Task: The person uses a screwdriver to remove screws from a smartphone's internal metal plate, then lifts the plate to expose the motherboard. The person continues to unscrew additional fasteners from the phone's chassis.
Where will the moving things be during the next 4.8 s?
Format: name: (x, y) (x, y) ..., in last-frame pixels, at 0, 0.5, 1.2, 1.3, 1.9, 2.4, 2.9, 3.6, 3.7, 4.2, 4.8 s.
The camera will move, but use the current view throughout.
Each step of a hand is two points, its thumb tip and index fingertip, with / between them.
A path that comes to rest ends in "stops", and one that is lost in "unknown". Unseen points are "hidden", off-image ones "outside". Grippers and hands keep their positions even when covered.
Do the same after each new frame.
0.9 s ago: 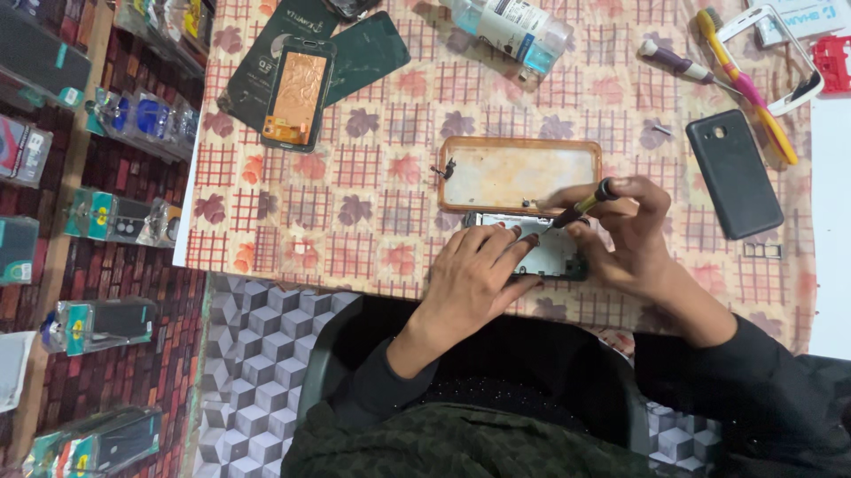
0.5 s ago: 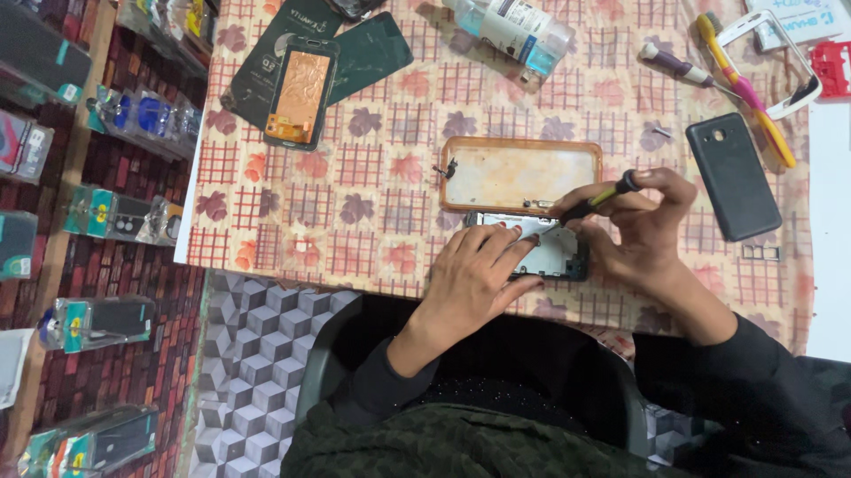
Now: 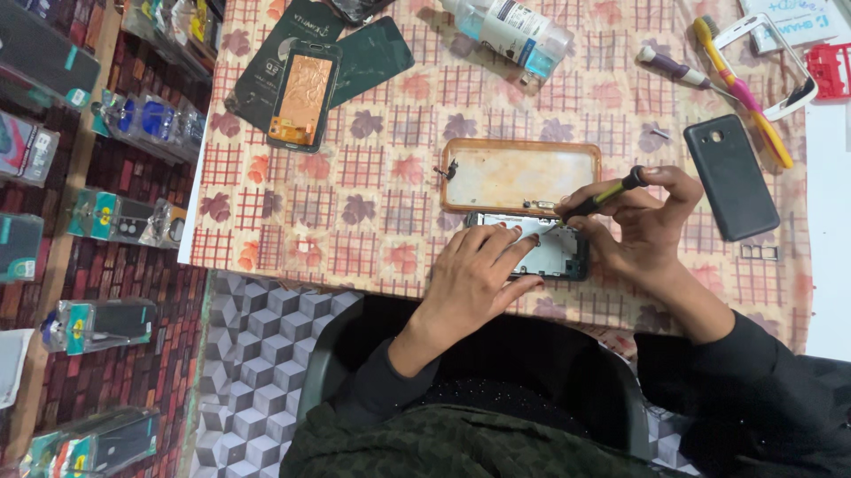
left hand: (537, 283)/(529, 241) (538, 282)/(529, 242) (538, 282)/(528, 241) (539, 281)/(530, 241) (539, 283)/(529, 241) (539, 284)/(529, 243) (529, 250)/(529, 233) (517, 230)/(523, 219) (521, 227)/(525, 216) (528, 230)/(524, 219) (526, 238)/(534, 199)
right hand: (581, 214)/(635, 176) (583, 213)/(643, 174) (584, 214)/(640, 174) (583, 213)/(638, 175) (583, 214)/(636, 177) (584, 215)/(640, 179) (585, 208)/(650, 168) (576, 206)/(643, 166) stops

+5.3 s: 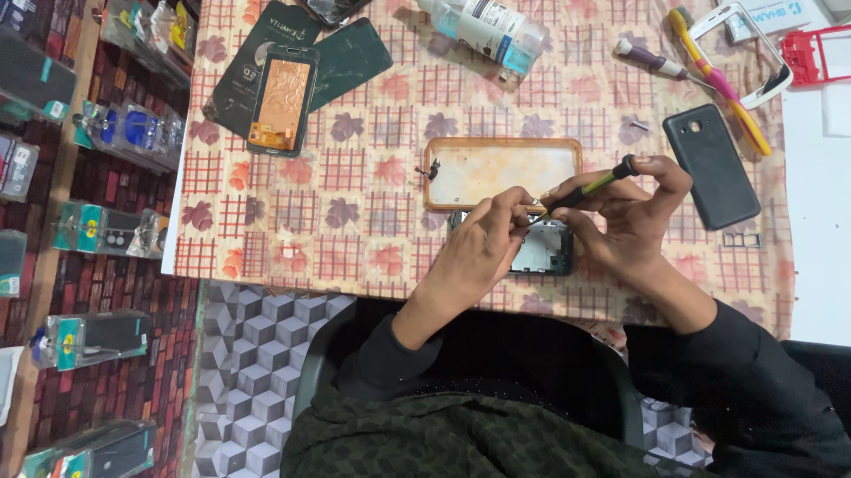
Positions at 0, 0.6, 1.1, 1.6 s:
black and yellow-green screwdriver: (580, 194) (579, 193) (576, 202) (572, 213)
left hand: (523, 234)/(523, 195) (523, 233)/(523, 199) (522, 237)/(517, 202) (509, 248)/(523, 211)
right hand: (563, 206)/(624, 164) (561, 208)/(620, 166) (562, 212)/(623, 177) (560, 227)/(611, 192)

